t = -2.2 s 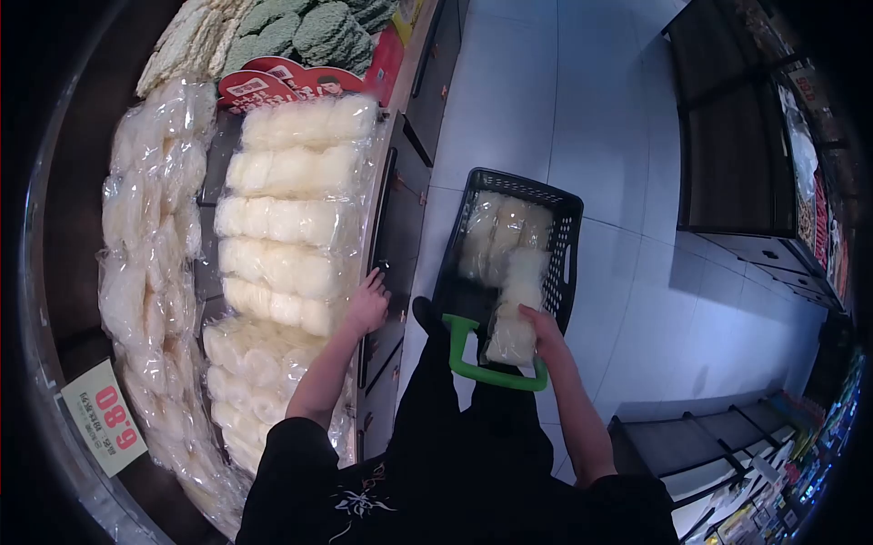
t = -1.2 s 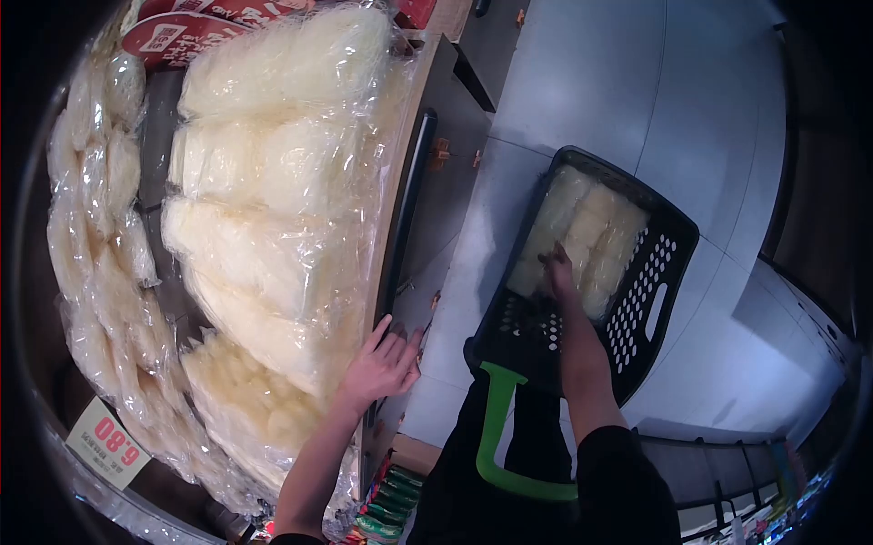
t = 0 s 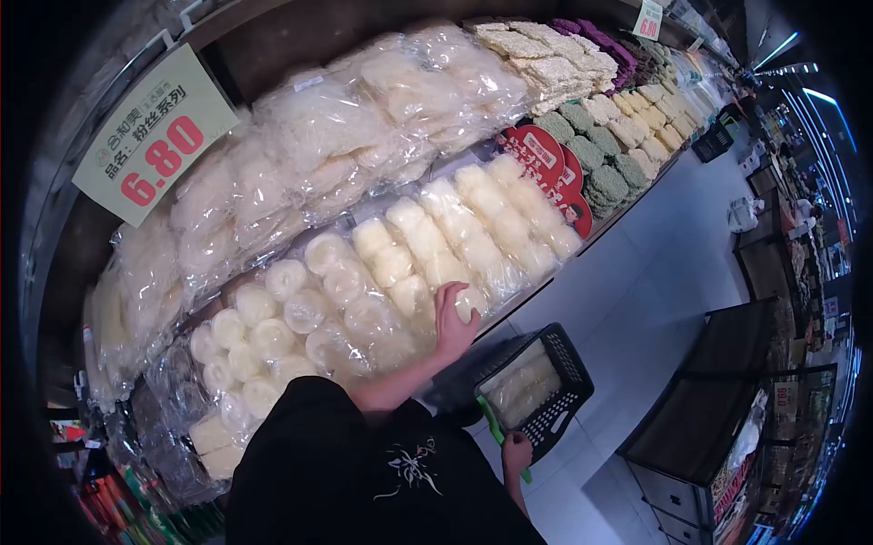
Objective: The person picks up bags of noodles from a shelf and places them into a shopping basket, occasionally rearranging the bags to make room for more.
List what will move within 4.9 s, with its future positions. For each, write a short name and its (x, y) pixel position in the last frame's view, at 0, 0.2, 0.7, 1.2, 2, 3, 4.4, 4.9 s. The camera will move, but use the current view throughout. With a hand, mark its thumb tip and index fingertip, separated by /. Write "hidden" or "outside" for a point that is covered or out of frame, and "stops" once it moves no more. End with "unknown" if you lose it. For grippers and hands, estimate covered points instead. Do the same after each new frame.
bag of white noodles: (432, 256) (434, 257) (436, 261) (500, 392) (538, 429) (520, 383) stops
left hand: (475, 313)/(466, 292) (448, 283)/(421, 278) (460, 273)/(442, 277) (510, 399)/(509, 374) (489, 349)/(491, 339) (487, 345)/(489, 339) (495, 268)/(468, 262) (491, 260)/(474, 251)
right hand: (511, 436)/(511, 435) (511, 436)/(512, 436) (510, 437)/(512, 437) (528, 424)/(517, 419) (549, 426)/(539, 422) (509, 393)/(518, 390) (513, 440)/(514, 441) (515, 441)/(516, 442)

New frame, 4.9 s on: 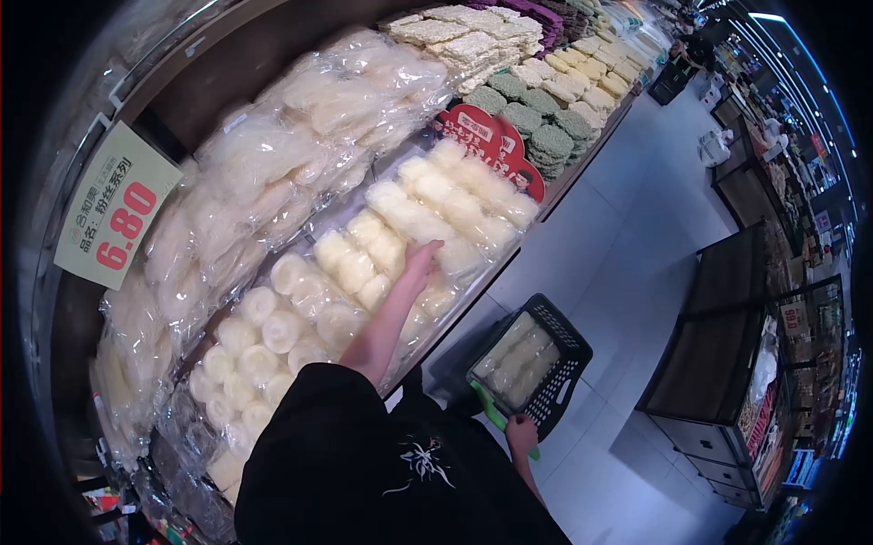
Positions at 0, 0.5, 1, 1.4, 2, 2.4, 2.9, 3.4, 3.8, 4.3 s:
bag of white noodles: (423, 228) (494, 369) (538, 402) (537, 397) (532, 380) (537, 373) stops
left hand: (443, 244)/(428, 240) (502, 372)/(505, 350) (488, 342)/(488, 331) (473, 331)/(471, 323) (475, 326)/(474, 322) (474, 326)/(474, 321) (474, 329)/(470, 322) (468, 334)/(464, 327) (498, 254)/(481, 249) (496, 218)/(479, 227)
right hand: (514, 419)/(516, 419) (538, 387)/(520, 377) (553, 400)/(540, 398) (552, 387)/(548, 385) (533, 389)/(539, 386) (525, 392)/(532, 387) (501, 396)/(505, 393) (507, 414)/(508, 411) (512, 413)/(513, 412) (515, 413)/(516, 412)

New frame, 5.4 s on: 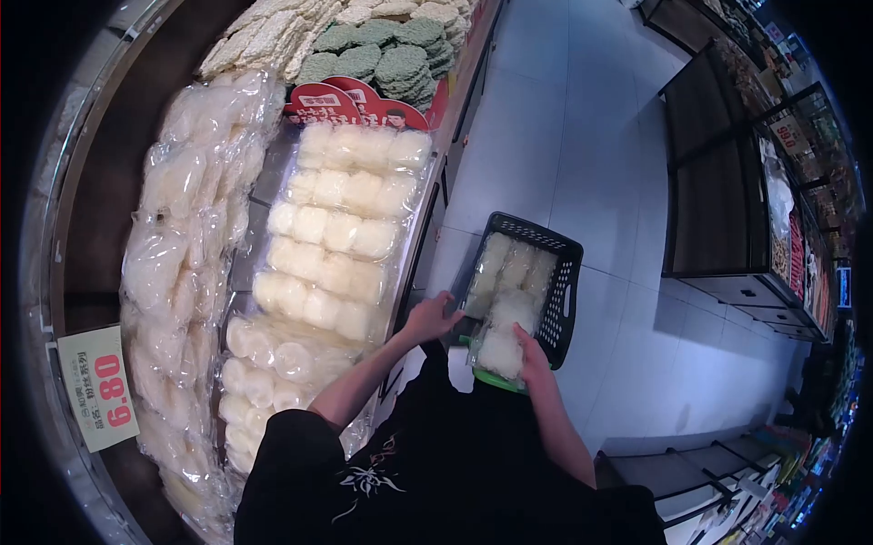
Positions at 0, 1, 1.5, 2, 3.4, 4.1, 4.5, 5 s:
bag of white noodles: (506, 331) (492, 271) stops
bag of white noodles: (364, 147) (364, 147) (364, 147) (364, 147) (353, 153) (531, 271) (539, 260) (517, 276)
left hand: (459, 316)/(449, 300) (431, 276)/(437, 259) (431, 274)/(434, 261) (430, 280)/(428, 272) (432, 285)/(428, 277) (430, 280)/(427, 277) (433, 277)/(430, 276) (430, 278)/(432, 270)
right hand: (516, 324)/(497, 325) (491, 286)/(492, 289) (485, 298)/(499, 292) (517, 331)/(519, 322) (378, 154)/(385, 146) (558, 293)/(557, 289) (545, 285)/(542, 284) (511, 311)/(513, 314)

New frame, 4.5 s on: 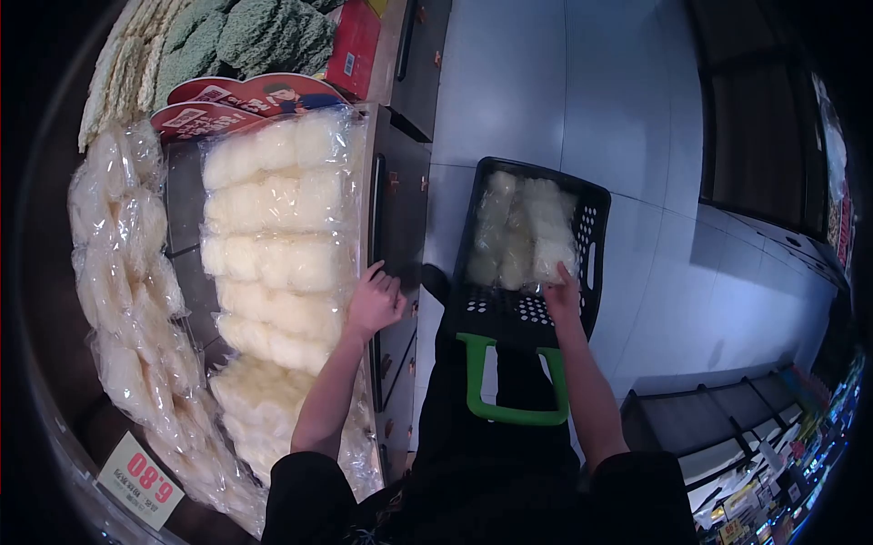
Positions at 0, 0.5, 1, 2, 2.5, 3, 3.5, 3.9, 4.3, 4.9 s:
bag of white noodles: (550, 232) (525, 233) stops
bag of white noodles: (273, 343) (273, 343) (273, 343) (273, 343) (273, 343) (265, 368) (271, 420) (400, 419) (500, 369) (564, 254)
left hand: (400, 293)/(395, 291) (397, 291)/(399, 279) (399, 294)/(394, 290) (329, 436)/(317, 424) (311, 447)/(299, 433) (291, 437)/(285, 427) (255, 427)/(260, 404) (332, 393)/(365, 373) (470, 318)/(488, 310) (404, 330)/(401, 321)
right hand: (560, 264)/(557, 257) (522, 274)/(526, 274) (524, 304)/(535, 291) (370, 378)/(370, 366) (317, 348)/(334, 338) (251, 395)/(258, 371) (285, 499)/(279, 467) (507, 514)/(466, 461) (509, 418)/(502, 390) (567, 268)/(563, 261)

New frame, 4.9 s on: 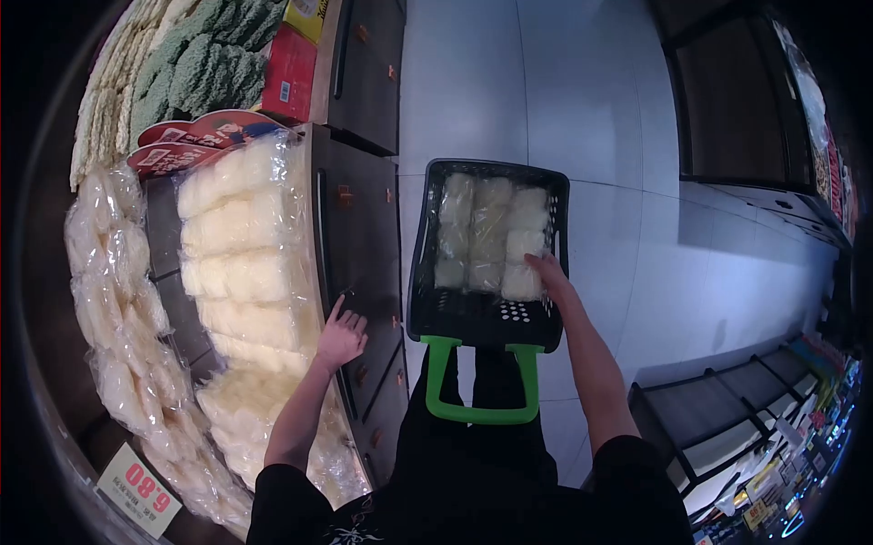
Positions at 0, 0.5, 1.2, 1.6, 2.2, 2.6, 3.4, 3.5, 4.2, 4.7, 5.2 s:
bag of white noodles: (256, 354) (256, 354) (256, 354) (256, 354) (256, 354) (256, 354) (254, 353) (252, 358) (205, 369) (218, 431) (391, 430)
left hand: (363, 334)/(360, 326) (367, 333)/(364, 327) (366, 337)/(360, 334) (369, 337)/(362, 330) (388, 373)/(388, 364) (320, 374)/(290, 361) (262, 314)/(266, 322) (261, 319)/(265, 323) (191, 386)/(196, 372) (200, 448)/(205, 426) (382, 462)/(377, 427)
right hand: (526, 258)/(524, 252) (528, 267)/(533, 253) (511, 288)/(523, 268) (461, 385)/(464, 375) (457, 401)/(468, 398) (460, 411)/(472, 407) (473, 404)/(477, 398) (474, 403)/(477, 398) (476, 401)/(478, 395) (468, 403)/(468, 396) (402, 437)/(396, 414)

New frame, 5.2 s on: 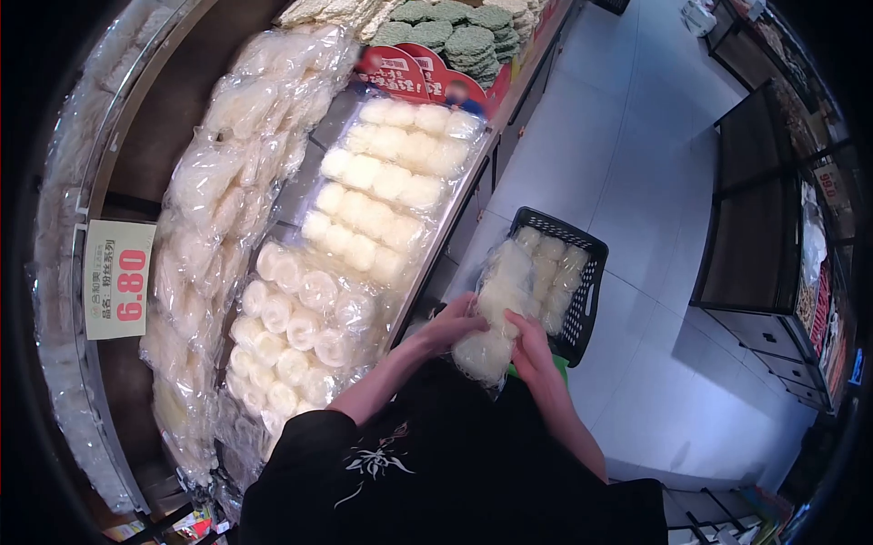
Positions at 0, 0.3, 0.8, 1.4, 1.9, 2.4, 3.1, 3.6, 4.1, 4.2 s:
bag of white noodles: (496, 311) (530, 317) (526, 267) (516, 271) (514, 235) stops
bag of white noodles: (383, 178) (383, 178) (383, 178) (383, 178) (383, 178) (383, 178) (376, 181) (493, 239) (570, 270) (569, 268)
left hand: (487, 326)/(489, 303) (486, 292)/(480, 285) (451, 278)/(449, 273) (451, 276)/(446, 273) (451, 283)/(446, 277) (451, 287)/(447, 279) (453, 279)/(454, 274) stops
right hand: (512, 310)/(503, 303) (538, 312)/(526, 310) (526, 276)/(536, 268) (512, 282)/(522, 273) (476, 215)/(483, 197) (434, 195)/(442, 197) (388, 184)/(391, 190) (544, 268)/(524, 262) (575, 277)/(574, 276) (574, 275)/(571, 274)

